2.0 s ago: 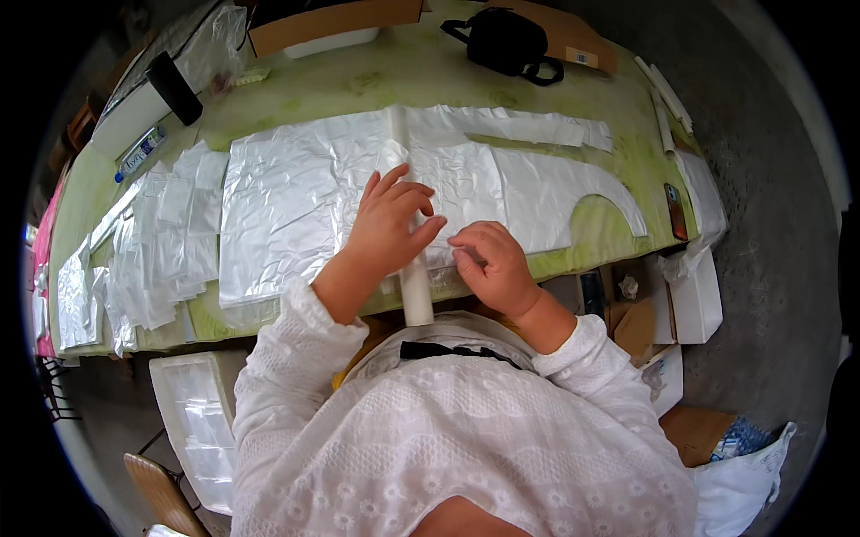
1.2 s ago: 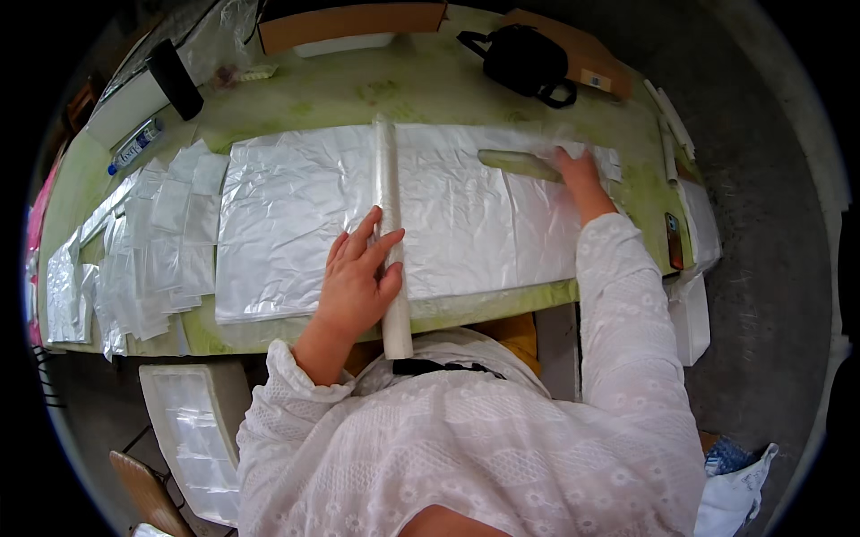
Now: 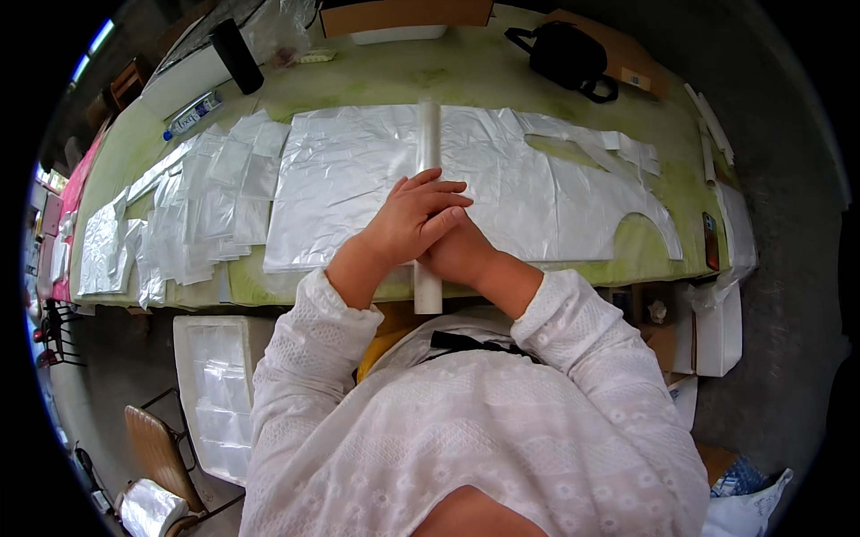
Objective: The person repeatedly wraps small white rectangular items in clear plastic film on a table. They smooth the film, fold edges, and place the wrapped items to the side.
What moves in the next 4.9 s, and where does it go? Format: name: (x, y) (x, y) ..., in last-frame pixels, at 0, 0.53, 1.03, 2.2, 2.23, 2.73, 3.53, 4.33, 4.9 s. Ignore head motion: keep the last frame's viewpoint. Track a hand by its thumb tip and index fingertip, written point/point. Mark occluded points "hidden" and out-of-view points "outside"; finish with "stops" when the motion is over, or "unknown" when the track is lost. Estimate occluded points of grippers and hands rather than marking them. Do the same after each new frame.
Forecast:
white foam tube: (429, 208) (384, 203) (294, 195) (450, 203) (453, 204) (480, 248) (492, 189) (523, 190) (523, 190)
thin white plastic apron: (427, 168) (387, 173) (300, 170) (440, 172) (444, 172) (408, 151) (418, 219) (455, 240) (452, 211)
left hand: (446, 213)/(456, 201) (392, 226)/(394, 218) (306, 217)/(301, 177) (461, 169)/(422, 131) (465, 169)/(427, 130) (410, 131)/(390, 115) (425, 226)/(425, 221) (415, 278)/(454, 246) (439, 247)/(429, 220)
right hand: (414, 245)/(401, 229) (383, 285)/(370, 283) (456, 310)/(450, 307) (464, 290)/(476, 247) (466, 292)/(479, 247) (546, 358)/(542, 304) (550, 244)/(549, 209) (470, 288)/(454, 269) (460, 218)/(467, 226)

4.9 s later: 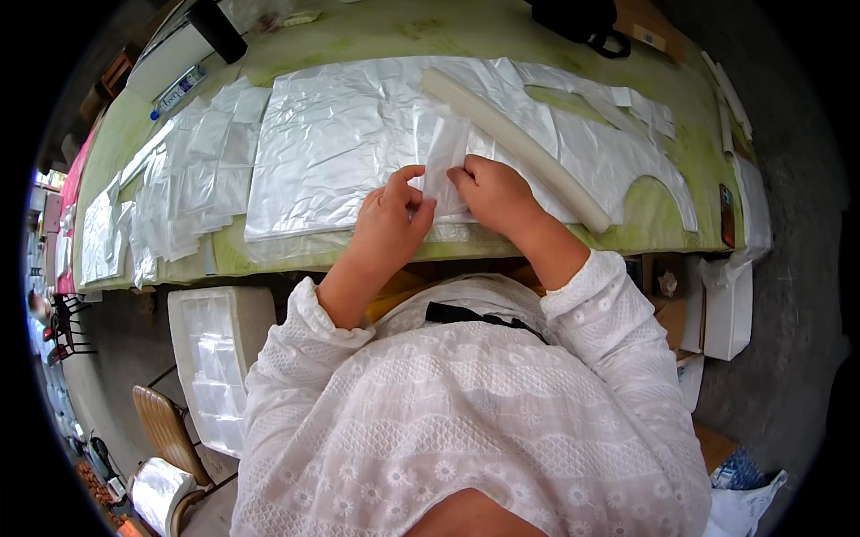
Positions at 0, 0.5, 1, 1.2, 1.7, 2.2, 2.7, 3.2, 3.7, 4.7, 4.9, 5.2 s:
thin white plastic apron: (443, 168) (432, 168) (469, 211) (473, 212) (473, 182) (471, 186) (442, 249) (256, 184) (201, 186) (197, 175) stops
thin white plastic apron: (477, 145) (477, 145) (477, 145) (477, 145) (477, 145) (477, 145) (477, 145) (477, 145) (477, 145) (477, 145) (569, 155) (559, 157)
left hand: (429, 206)/(419, 177) (460, 222)/(447, 159) (452, 270)/(478, 213) (444, 255)/(465, 204) (447, 190)/(436, 189) (469, 202)/(470, 156) (433, 274)/(439, 268) (258, 186)/(231, 157) (206, 181)/(206, 162) (582, 205)/(591, 186) (583, 209)/(583, 191) (578, 183)/(570, 182)
right hand: (452, 175)/(461, 184) (447, 178)/(458, 173) (486, 238)/(483, 218) (495, 233)/(485, 212) (482, 191)/(495, 197) (485, 182)/(482, 155) (466, 246)/(456, 217) (484, 252)/(480, 243) (488, 251)/(482, 242) (548, 231)/(544, 221) (549, 245)/(543, 236) (592, 249)/(595, 238)

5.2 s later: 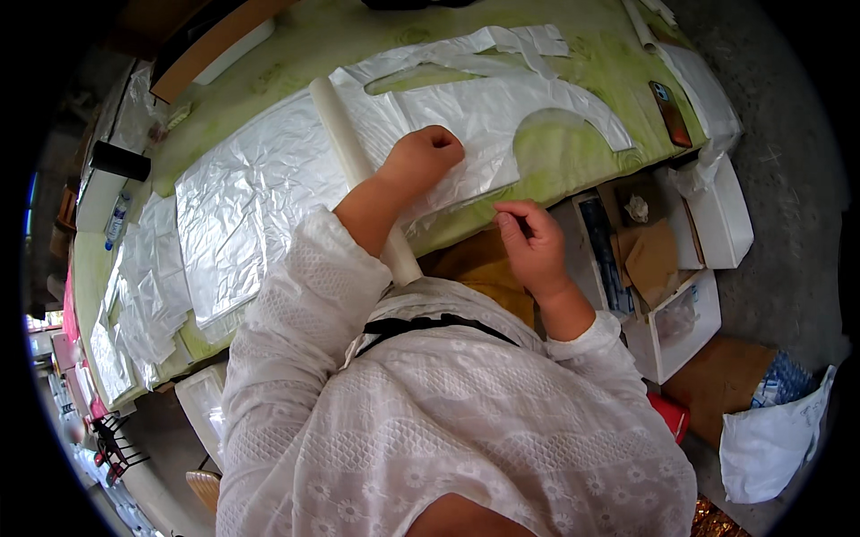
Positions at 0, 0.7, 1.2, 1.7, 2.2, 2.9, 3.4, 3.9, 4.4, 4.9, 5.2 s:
white foam tube: (360, 177) (360, 177) (360, 177) (360, 177) (360, 177) (331, 191) (293, 205) (295, 203) (296, 208) (276, 222) (259, 231)
thin white plastic apron: (396, 148) (334, 142) (289, 187) (297, 177) (274, 193) (307, 154) (350, 164) (367, 167) (355, 172) (279, 180) (267, 192)
left hand: (460, 154)/(456, 156) (309, 142)/(309, 136) (317, 193)/(297, 154) (359, 201)/(345, 167) (340, 195)/(322, 155) (355, 181)/(354, 169) (324, 222)/(323, 198) (321, 222)/(322, 199) (326, 215)/(323, 193) (303, 215)/(310, 193) (264, 223)/(281, 221)
right hand: (497, 219)/(494, 206) (427, 166)/(422, 128) (435, 161)/(432, 143) (431, 173)/(423, 159) (426, 180)/(421, 167) (367, 202)/(360, 182) (343, 122)/(351, 84) (557, 51)/(595, 40) (390, 135)/(397, 93) (302, 242)/(284, 231) (299, 293)/(288, 289)

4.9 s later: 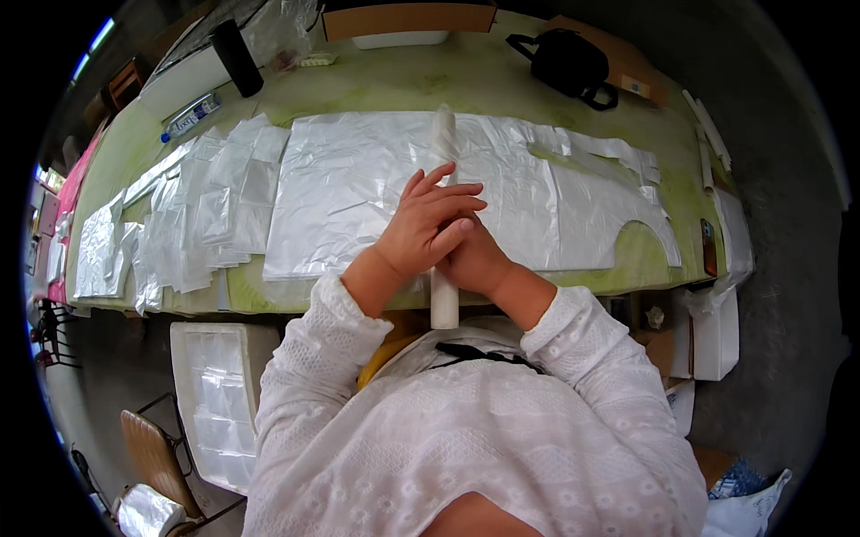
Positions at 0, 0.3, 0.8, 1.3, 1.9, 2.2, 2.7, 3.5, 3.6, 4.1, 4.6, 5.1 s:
white foam tube: (445, 219) (421, 217) (371, 214) (316, 206) (286, 190) (404, 218) (457, 230) (492, 209) (493, 208) (533, 200) stops
thin white plastic apron: (442, 181) (422, 185) (372, 194) (318, 189) (290, 165) (393, 180) (425, 166) (413, 216) (413, 219) (444, 232) (453, 237) (451, 208)
left hand: (458, 224)/(468, 208) (411, 212)/(416, 218) (371, 261)/(372, 229) (315, 248)/(313, 210) (301, 200)/(276, 160) (411, 199)/(371, 161) (448, 171)/(407, 136) (434, 197)/(434, 189) (432, 209)/(431, 203) (456, 292)/(459, 284) (434, 291)/(439, 253) (444, 250)/(429, 218)
right hand: (431, 246)/(419, 228) (412, 292)/(404, 284) (427, 321)/(418, 317) (459, 329)/(452, 326) (458, 327)/(452, 323) (443, 323)/(440, 269) (483, 331)/(487, 270) (545, 269)/(547, 233) (546, 263)/(548, 229) (512, 282)/(503, 244) (473, 264)/(462, 256) (464, 226)/(470, 234)

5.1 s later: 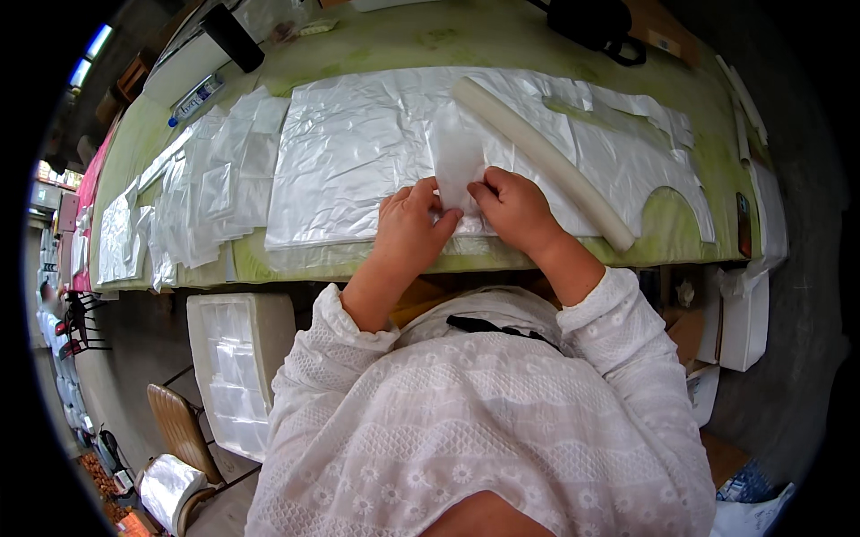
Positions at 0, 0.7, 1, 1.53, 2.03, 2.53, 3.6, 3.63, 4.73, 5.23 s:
thin white plastic apron: (460, 168) (453, 173) (455, 199) (477, 237) (464, 204) (466, 209) (470, 303) (473, 305) (286, 222) (185, 183)
left hand: (453, 213)/(437, 178) (479, 219)/(452, 161) (476, 245)/(441, 185) (434, 253)/(454, 231) (443, 211)/(430, 213) (473, 241)/(465, 189) (463, 273)/(472, 256) (465, 275)/(472, 257) (286, 232)/(283, 213) (197, 177)/(197, 161)
right hand: (473, 187)/(481, 195) (469, 184)/(476, 172) (478, 224)/(481, 200) (495, 248)/(484, 235) (474, 205)/(489, 210) (475, 206)/(477, 181) (482, 299)/(488, 263) (483, 296)/(489, 263) (509, 280)/(514, 273) (470, 262)/(470, 256)

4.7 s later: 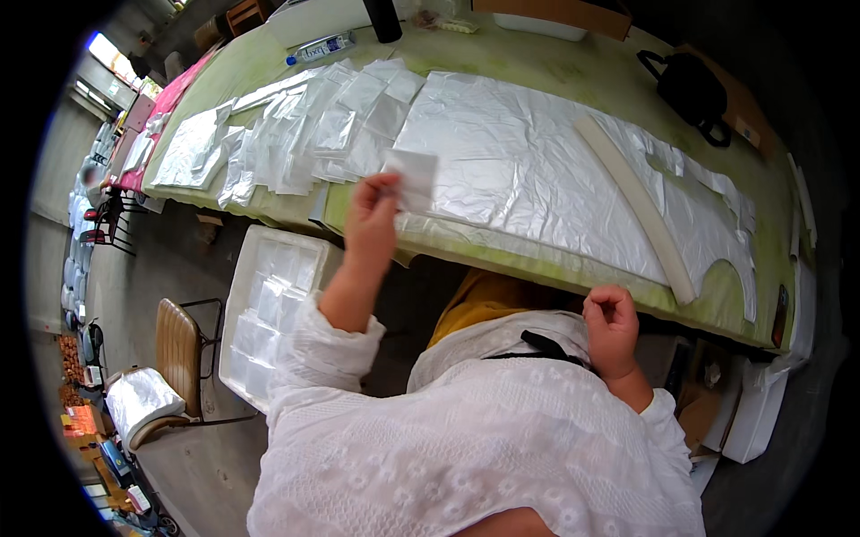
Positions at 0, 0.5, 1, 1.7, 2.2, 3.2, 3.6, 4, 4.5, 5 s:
thin white plastic apron: (410, 180) (294, 116) (298, 122) (298, 122) (298, 122) hidden hidden hidden hidden hidden
left hand: (392, 195)/(395, 176) (304, 118)/(308, 103) (477, 200)/(482, 175) (492, 200)/(483, 170) (494, 217)/(484, 183) (597, 271)/(611, 234) (589, 270)/(605, 245) (593, 278)/(607, 253) (586, 272)/(597, 242) (590, 270)/(599, 242)
right hand: (585, 304)/(591, 298) (556, 277)/(559, 271) (546, 275)/(547, 271) (564, 272)/(565, 264) (595, 271)/(600, 254) (742, 414)/(776, 369) (730, 435)/(772, 395) (734, 446)/(776, 411) (736, 460)/(779, 431) (707, 477)/(756, 449)

